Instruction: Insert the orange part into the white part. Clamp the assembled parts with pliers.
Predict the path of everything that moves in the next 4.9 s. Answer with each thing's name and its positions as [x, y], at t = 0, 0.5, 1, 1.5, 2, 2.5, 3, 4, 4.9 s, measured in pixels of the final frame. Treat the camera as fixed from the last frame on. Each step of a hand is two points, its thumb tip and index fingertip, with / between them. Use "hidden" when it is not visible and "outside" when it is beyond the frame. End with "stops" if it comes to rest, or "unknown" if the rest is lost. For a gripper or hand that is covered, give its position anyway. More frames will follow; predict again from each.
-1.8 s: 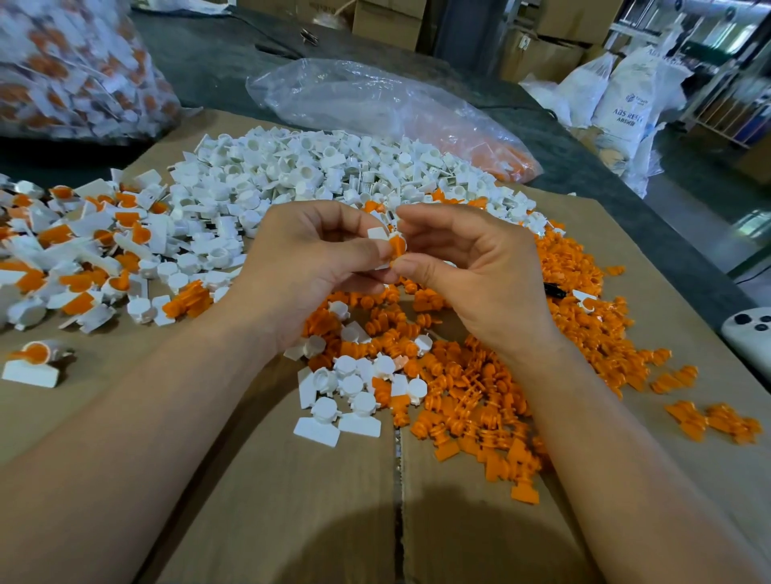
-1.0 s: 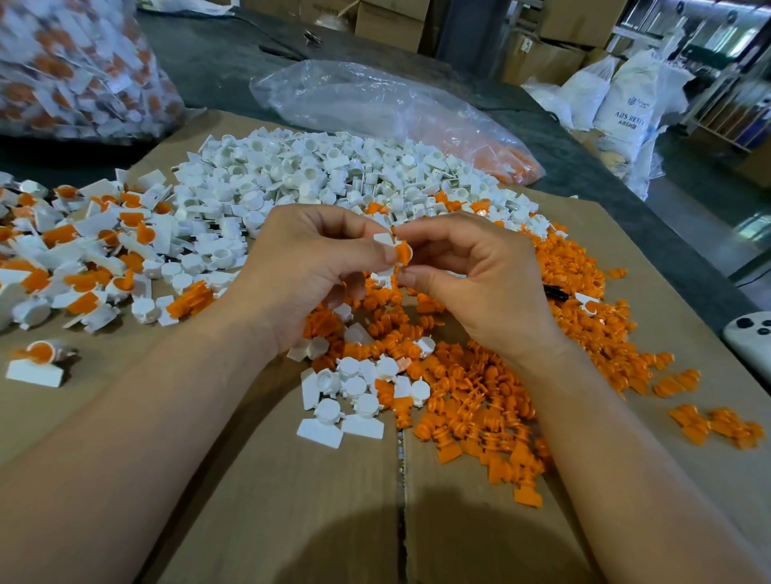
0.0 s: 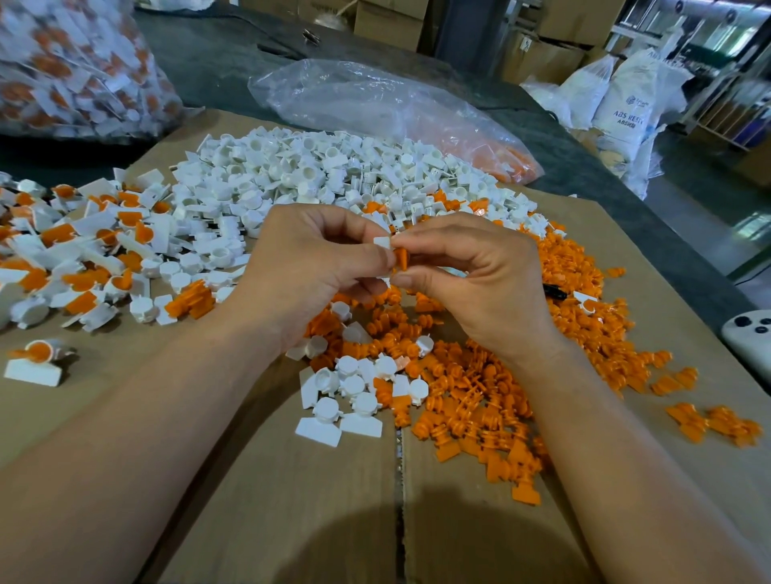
white plastic part with orange insert: [393, 253] [387, 244] [378, 238] [377, 237] [371, 227] [364, 205] [358, 195] [356, 191] [350, 201]
pliers with cloth-wrapped handle: hidden hidden [463, 280] [465, 279] [468, 265] [502, 211] [441, 236] [431, 242] [422, 250]
left hand: [395, 263]/[393, 250] [388, 249]/[387, 241] [381, 245]/[379, 235] [379, 243]/[378, 233] [376, 232]/[371, 221] [368, 208]/[361, 201] [363, 198]/[356, 193] [360, 199]/[356, 189] [354, 208]/[352, 203]
right hand: [393, 267]/[400, 208] [394, 267]/[409, 192] [467, 292]/[484, 267] [449, 307]/[478, 247] [471, 288]/[482, 265] [492, 234]/[503, 224] [418, 254]/[438, 238] [408, 263]/[438, 274] [396, 273]/[428, 283]

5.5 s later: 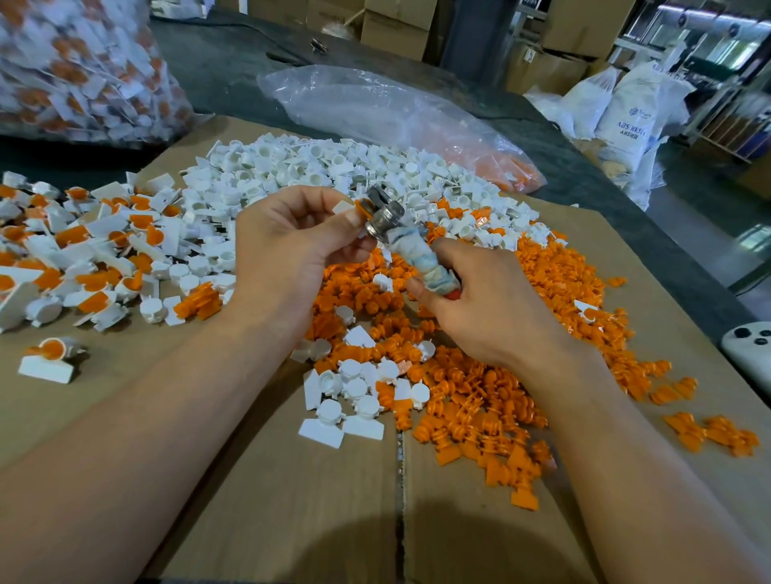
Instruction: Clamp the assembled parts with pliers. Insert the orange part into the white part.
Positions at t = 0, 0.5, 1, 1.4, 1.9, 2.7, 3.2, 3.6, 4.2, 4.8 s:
white plastic part with orange insert: [357, 211] [353, 207] [381, 232] [382, 232] [380, 230] [169, 161] hidden hidden hidden hidden
pliers with cloth-wrapped handle: [424, 259] [417, 259] [464, 246] [453, 264] [449, 274] [450, 277] [449, 278] [448, 280] [449, 284] [437, 268]
left hand: [359, 218]/[356, 212] [358, 215]/[353, 208] [374, 229]/[381, 216] [376, 232]/[380, 217] [374, 230]/[378, 217] [187, 172]/[205, 170] [363, 259]/[366, 261] [367, 279]/[373, 268] [373, 275]/[382, 259] [377, 271]/[386, 260]
right hand: [402, 282]/[425, 287] [397, 282]/[416, 277] [433, 261]/[475, 249] [427, 278]/[470, 251] [421, 290]/[463, 261] [422, 291]/[465, 248] [421, 292]/[465, 252] [418, 295]/[463, 253] [419, 287]/[450, 253] [408, 343]/[395, 322]

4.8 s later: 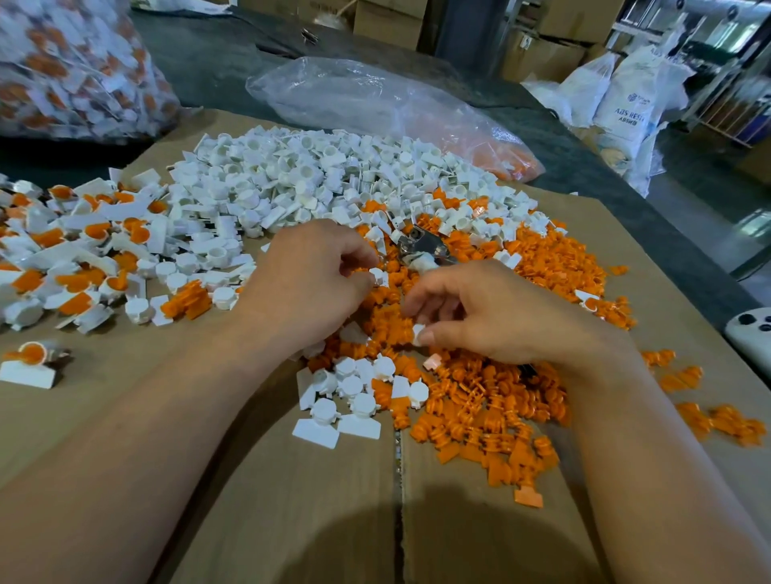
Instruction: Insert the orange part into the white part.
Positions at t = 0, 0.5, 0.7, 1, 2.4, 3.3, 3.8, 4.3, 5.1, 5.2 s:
white plastic part: [420, 335] [404, 327] [404, 324] [405, 275] [390, 246] stops
orange plastic part: hidden hidden hidden hidden [424, 252] [412, 236] stops
left hand: [371, 264]/[380, 253] [391, 275]/[400, 258] [393, 273]/[401, 258] [403, 285]/[418, 248] [380, 248]/[395, 231] [399, 262]/[412, 223] [393, 253]/[410, 227] stops
right hand: [405, 338]/[391, 316] [408, 297]/[395, 272] [389, 333]/[375, 301] [395, 278]/[403, 254] [417, 261]/[427, 254] [395, 244]/[404, 218] [390, 243]/[403, 202] [393, 248]/[405, 211] stops

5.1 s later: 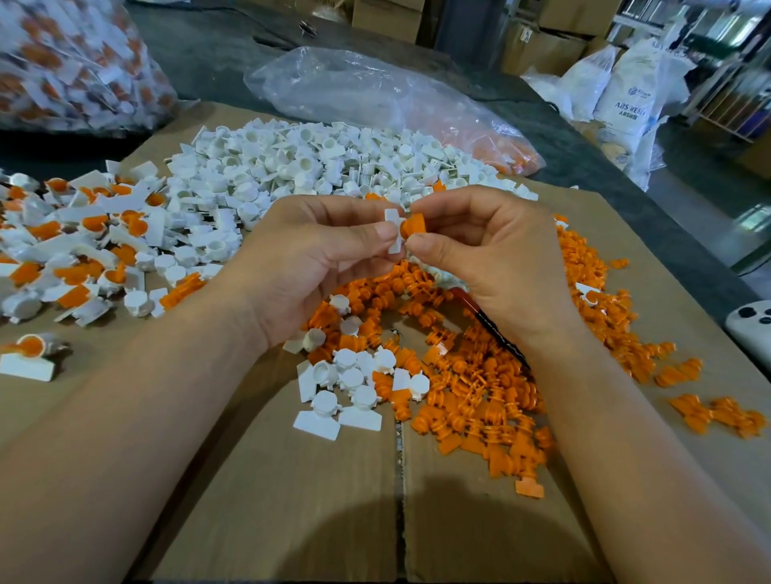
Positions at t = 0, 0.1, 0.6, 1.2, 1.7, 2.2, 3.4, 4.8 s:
white plastic part: [394, 230] [393, 233] [387, 238] [394, 235] [389, 240] [384, 237] stops
orange plastic part: [413, 225] [411, 228] [403, 243] [409, 238] [405, 248] [404, 245] stops
left hand: [393, 237]/[408, 219] [394, 239]/[409, 221] [400, 252]/[412, 232] [398, 248]/[418, 240] [390, 248]/[386, 252] [400, 252]/[382, 251] [394, 257]/[381, 254] [391, 248]/[377, 247]
right hand: [402, 242]/[411, 206] [396, 241]/[407, 205] [393, 248]/[390, 214] [393, 244]/[402, 208] [382, 258]/[399, 233] [387, 255]/[392, 212] [384, 261]/[391, 209] [390, 254]/[393, 200]

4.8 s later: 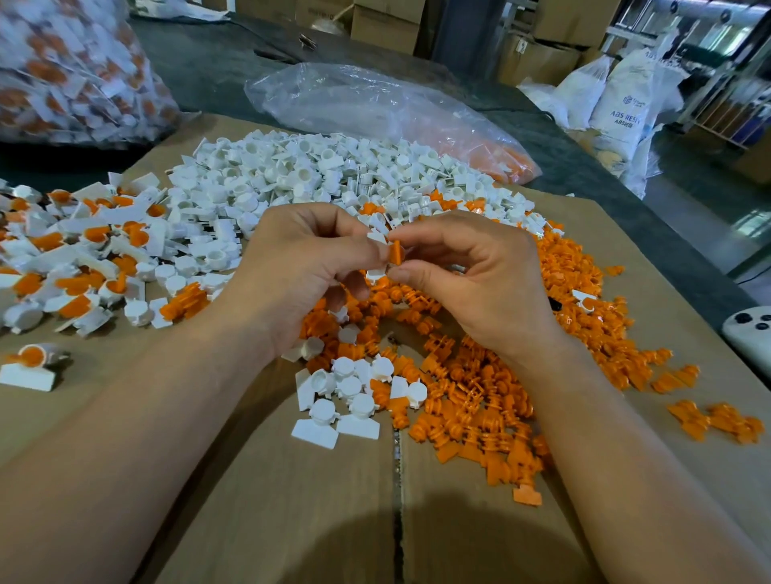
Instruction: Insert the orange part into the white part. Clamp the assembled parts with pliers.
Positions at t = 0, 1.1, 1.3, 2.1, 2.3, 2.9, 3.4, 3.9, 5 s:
pliers with cloth-wrapped handle: hidden hidden hidden [450, 282] [450, 283] [467, 272] [483, 210] [433, 228] [411, 239]
white plastic part: [378, 249] [389, 246] [389, 244] [378, 252] [379, 251] [369, 235] [361, 223] [337, 184] [332, 188]
orange plastic part: [395, 253] [400, 253] [401, 253] [391, 251] [393, 251] [382, 236] [375, 222] [351, 183] [348, 186]
left hand: [389, 258]/[374, 257] [399, 253]/[377, 253] [401, 254]/[379, 254] [389, 251]/[366, 252] [388, 253]/[369, 252] [376, 239]/[358, 239] [371, 223]/[348, 222] [348, 186]/[333, 185] [343, 189]/[340, 193]
right hand: [387, 263]/[390, 210] [389, 268]/[401, 199] [388, 270]/[399, 203] [445, 324]/[464, 256] [447, 326]/[467, 266] [494, 285]/[476, 236] [487, 225]/[478, 204] [420, 245]/[421, 226] [385, 259]/[408, 268]

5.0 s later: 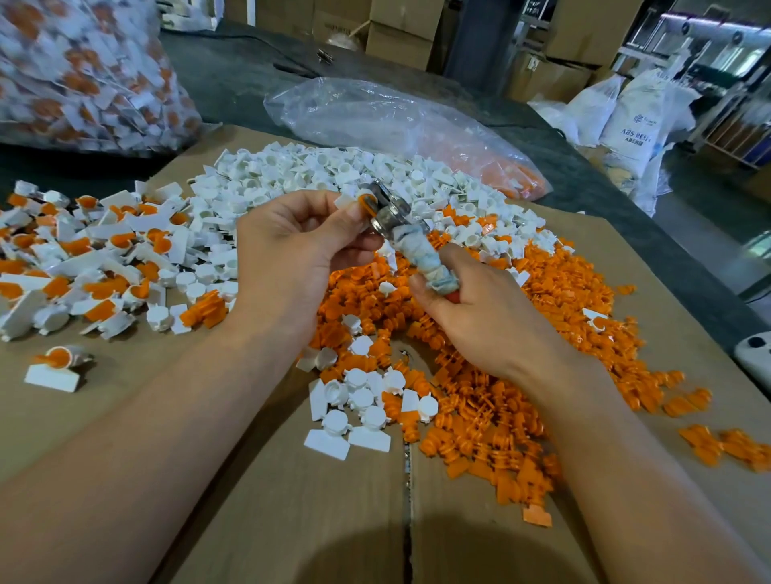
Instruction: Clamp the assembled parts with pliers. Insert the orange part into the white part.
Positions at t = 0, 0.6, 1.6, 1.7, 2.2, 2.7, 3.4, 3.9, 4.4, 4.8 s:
pliers with cloth-wrapped handle: [425, 255] [421, 262] [453, 263] [453, 265] [449, 281] [447, 286] stops
white plastic part: [352, 205] [348, 210] [366, 225] [367, 227] [373, 234] [399, 269] [283, 176] hidden hidden hidden
orange plastic part: [367, 204] [361, 211] [378, 221] [379, 222] [383, 227] [412, 265] [290, 167] hidden hidden hidden
left hand: [362, 206]/[360, 210] [359, 210]/[356, 218] [364, 224]/[367, 226] [365, 226]/[368, 228] [372, 230]/[376, 239] [400, 259]/[400, 270] [308, 187]/[303, 184] unknown
right hand: [399, 275]/[421, 283] [399, 286]/[420, 291] [427, 282]/[477, 265] [426, 286]/[478, 267] [421, 302]/[473, 255] [416, 306]/[471, 263] [418, 303]/[464, 263] [419, 303]/[466, 261] [418, 303]/[467, 259] [419, 293]/[460, 268]

